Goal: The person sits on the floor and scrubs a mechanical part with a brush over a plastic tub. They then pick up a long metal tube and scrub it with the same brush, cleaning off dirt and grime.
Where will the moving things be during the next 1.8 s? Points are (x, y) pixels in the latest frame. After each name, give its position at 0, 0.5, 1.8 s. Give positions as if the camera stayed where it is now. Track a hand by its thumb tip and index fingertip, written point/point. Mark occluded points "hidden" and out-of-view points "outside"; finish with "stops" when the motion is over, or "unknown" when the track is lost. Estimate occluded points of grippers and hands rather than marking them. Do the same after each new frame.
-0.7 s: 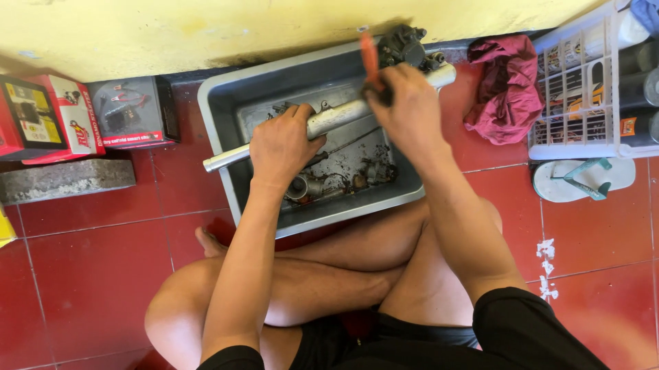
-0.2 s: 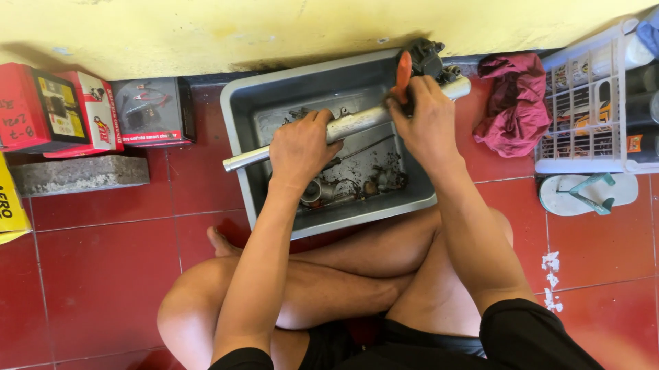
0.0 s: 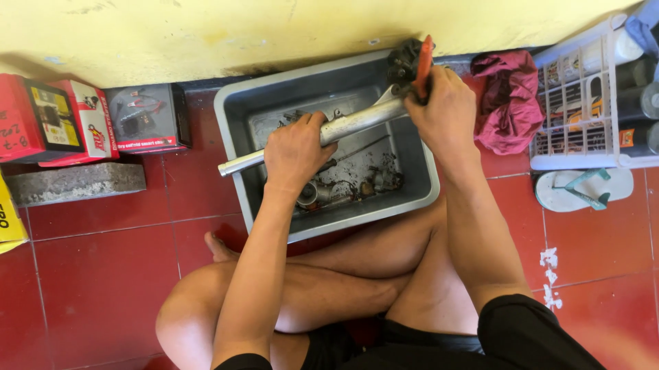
orange-handled brush: (423, 68) (420, 100) (475, 86)
right hand: (409, 96)/(426, 92) (407, 114)/(421, 113) (449, 93)/(459, 95)

